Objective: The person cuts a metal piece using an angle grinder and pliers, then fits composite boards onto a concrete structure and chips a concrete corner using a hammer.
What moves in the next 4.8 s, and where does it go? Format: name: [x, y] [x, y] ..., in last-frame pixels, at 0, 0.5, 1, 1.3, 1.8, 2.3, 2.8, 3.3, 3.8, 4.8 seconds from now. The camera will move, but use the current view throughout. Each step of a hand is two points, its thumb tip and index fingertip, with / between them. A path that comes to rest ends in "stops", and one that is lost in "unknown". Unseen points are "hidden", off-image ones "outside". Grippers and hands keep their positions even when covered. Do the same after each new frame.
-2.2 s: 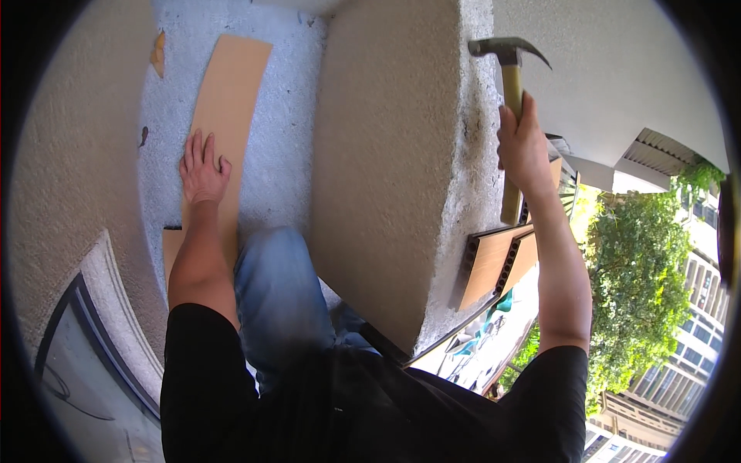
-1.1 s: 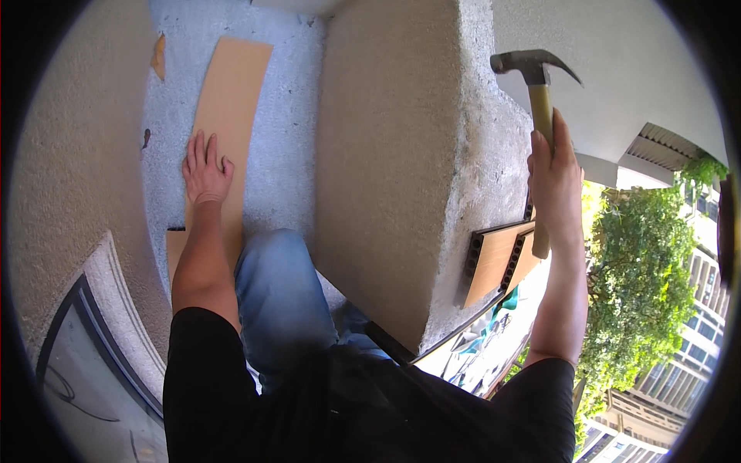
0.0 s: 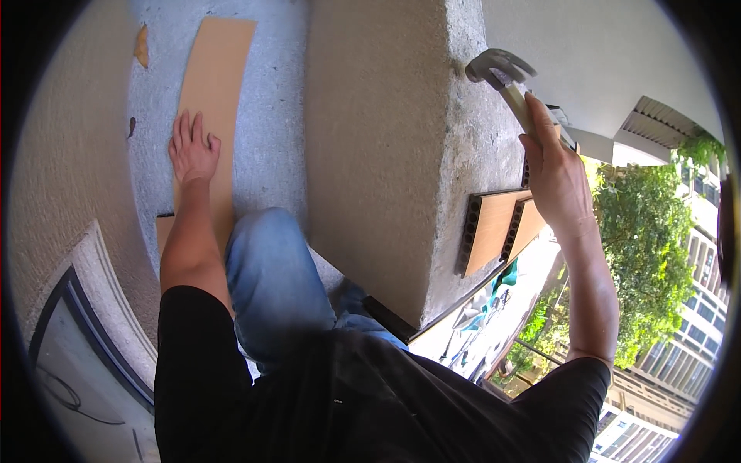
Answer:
claw hammer with wooden handle: [518, 105] [510, 104] [527, 158] [519, 162] [511, 162] [507, 181] [501, 259] [490, 237] [472, 270] [485, 193]
left hand: [207, 135]/[197, 112] [209, 134]/[199, 111] [208, 133]/[199, 111] [207, 133]/[198, 111] [207, 130]/[197, 107] [206, 193]/[196, 171] [211, 278]/[205, 261] [227, 269]/[222, 253] [233, 273]/[228, 253] [248, 265]/[245, 246]
right hand: [523, 138]/[529, 97] [515, 133]/[522, 94] [532, 195]/[544, 159] [524, 196]/[532, 160] [512, 196]/[529, 161] [511, 210]/[519, 182] [494, 274]/[516, 264] [490, 261]/[504, 236] [478, 288]/[486, 268] [491, 223]/[501, 194]

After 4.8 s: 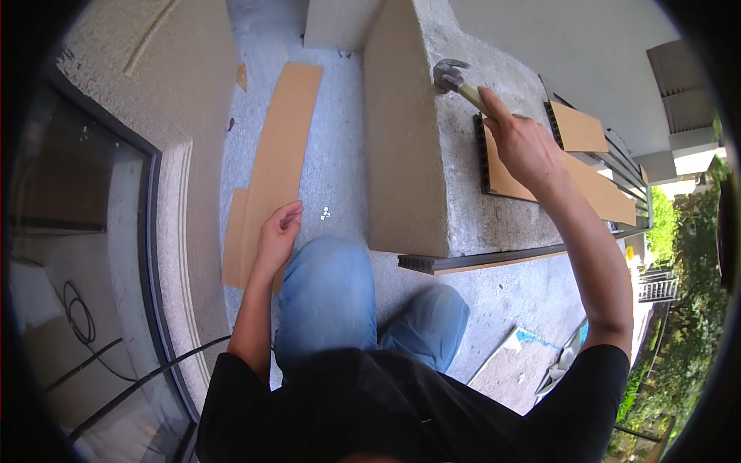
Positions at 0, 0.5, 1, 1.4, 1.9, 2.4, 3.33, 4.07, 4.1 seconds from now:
claw hammer with wooden handle: [469, 93] [445, 24] [641, 189] [510, 352] [461, 366] hidden hidden hidden hidden
long tan composite board: [279, 166] [279, 166] [279, 166] [279, 166] [274, 171] [283, 170] [319, 126] [303, 152] [296, 155]
left hand: [299, 218]/[300, 204] [285, 229]/[286, 216] [283, 243]/[261, 217] [290, 223]/[259, 195] [281, 212]/[244, 191] [274, 195]/[260, 202] [286, 156]/[300, 162] [286, 166]/[282, 179] [278, 169]/[273, 182]
right hand: [492, 122]/[484, 91] [456, 43]/[457, 31] [620, 206]/[639, 198] [503, 347]/[512, 350] [464, 339]/[472, 342] [450, 313]/[461, 317] stops

